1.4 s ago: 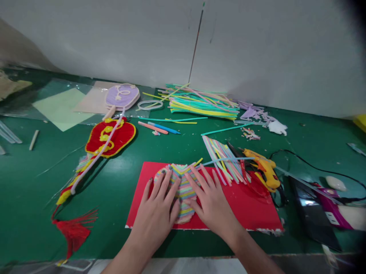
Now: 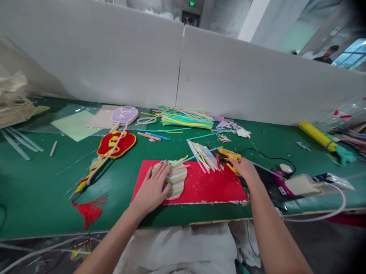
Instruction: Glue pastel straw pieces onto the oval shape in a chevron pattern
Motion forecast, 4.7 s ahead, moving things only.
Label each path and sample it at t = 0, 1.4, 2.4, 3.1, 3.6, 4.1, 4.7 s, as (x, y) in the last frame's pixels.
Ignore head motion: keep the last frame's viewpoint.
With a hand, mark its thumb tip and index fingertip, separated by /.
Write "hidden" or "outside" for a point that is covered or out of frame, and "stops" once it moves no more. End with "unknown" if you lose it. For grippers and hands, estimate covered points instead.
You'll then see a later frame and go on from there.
yellow hot glue gun: (232, 158) (197, 153) (203, 152) (182, 161) stops
left hand: (168, 182)/(171, 166) (164, 157)/(164, 158) (161, 156)/(160, 158) (158, 163)/(158, 164) stops
right hand: (230, 158)/(235, 164) (193, 162)/(204, 157) (197, 161)/(208, 157) (187, 171)/(191, 164) stops

